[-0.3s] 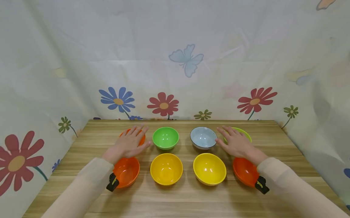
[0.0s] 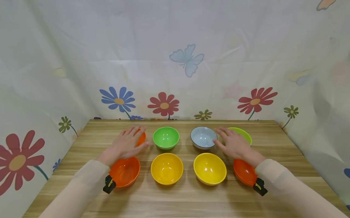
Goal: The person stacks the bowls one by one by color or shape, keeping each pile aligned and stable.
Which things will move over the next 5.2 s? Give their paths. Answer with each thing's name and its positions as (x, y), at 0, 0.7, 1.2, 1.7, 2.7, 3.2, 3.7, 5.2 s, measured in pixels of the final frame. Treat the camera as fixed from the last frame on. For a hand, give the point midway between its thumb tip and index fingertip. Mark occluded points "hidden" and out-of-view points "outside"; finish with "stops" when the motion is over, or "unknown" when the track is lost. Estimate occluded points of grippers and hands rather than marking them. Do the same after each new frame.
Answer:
right hand: (216, 134) (202, 141) (193, 146) (185, 150) (179, 154) (180, 156) stops

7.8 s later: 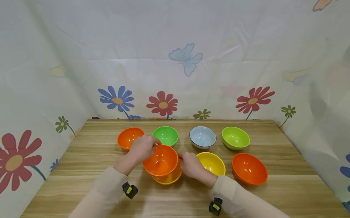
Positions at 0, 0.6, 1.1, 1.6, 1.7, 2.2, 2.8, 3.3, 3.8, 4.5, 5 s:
orange plastic bowl: (161, 161) (163, 164) (164, 166) stops
left hand: (161, 145) (163, 148) (165, 150) (165, 151) (165, 151) (166, 151) (166, 151) (166, 151) (160, 151) (156, 155) (157, 156)

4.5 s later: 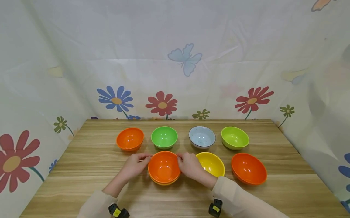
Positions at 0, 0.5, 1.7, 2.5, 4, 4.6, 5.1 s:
right hand: (179, 156) (179, 156) (177, 154) (177, 155) (201, 156) (211, 154) (213, 154)

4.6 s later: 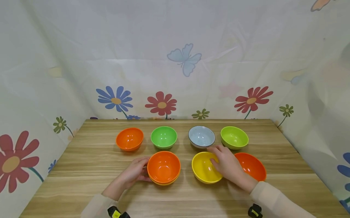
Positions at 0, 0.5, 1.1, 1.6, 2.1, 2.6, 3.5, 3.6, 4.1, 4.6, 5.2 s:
yellow plastic bowl: (208, 168) (208, 168) (208, 168) (207, 168) (206, 168) (204, 169) (197, 161) (197, 160) (194, 156) (188, 152) (180, 152)
right hand: (210, 154) (213, 154) (214, 154) (213, 154) (213, 154) (211, 155) (204, 146) (204, 145) (202, 140) (197, 137) (188, 137)

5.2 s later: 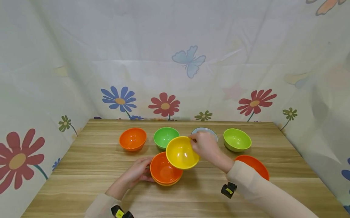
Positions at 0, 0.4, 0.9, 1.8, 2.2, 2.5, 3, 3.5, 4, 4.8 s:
yellow plastic bowl: (183, 153) (176, 155) (169, 161) (166, 164) stops
right hand: (192, 138) (186, 142) (180, 147) (177, 150) stops

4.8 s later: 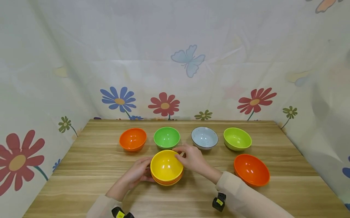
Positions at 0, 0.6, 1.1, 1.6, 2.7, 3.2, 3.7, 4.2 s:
right hand: (177, 152) (182, 156) (195, 164) (210, 166) (247, 156) (254, 158) (258, 159) (260, 160)

